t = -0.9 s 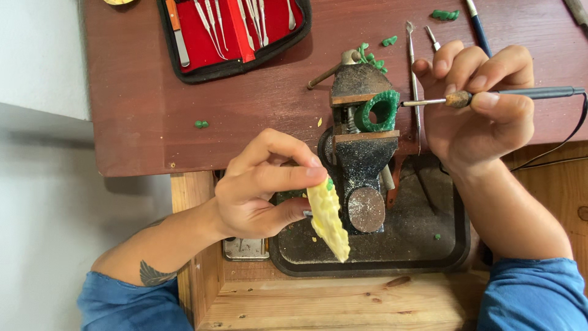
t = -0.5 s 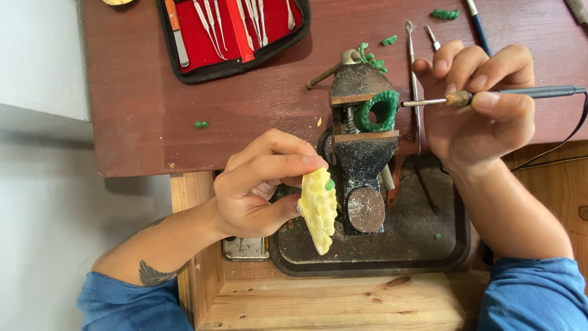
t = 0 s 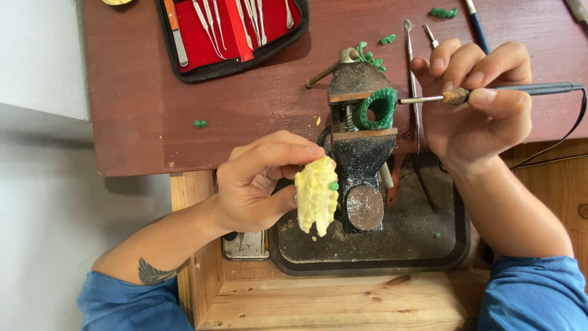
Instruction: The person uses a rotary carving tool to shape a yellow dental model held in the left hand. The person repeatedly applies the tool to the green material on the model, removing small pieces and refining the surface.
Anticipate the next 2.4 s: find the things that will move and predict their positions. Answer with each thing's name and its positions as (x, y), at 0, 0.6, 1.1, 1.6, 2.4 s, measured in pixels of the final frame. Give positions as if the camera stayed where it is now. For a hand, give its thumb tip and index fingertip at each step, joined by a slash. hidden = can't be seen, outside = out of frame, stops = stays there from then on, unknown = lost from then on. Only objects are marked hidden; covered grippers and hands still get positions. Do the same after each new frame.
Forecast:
corded pen-shaped carving tool: (493, 93) (494, 93) (494, 92) (499, 101) (463, 160)
right hand: (478, 99)/(479, 88) (479, 99)/(480, 88) (479, 99)/(480, 88) (486, 111)/(485, 97) (432, 171)/(433, 161)

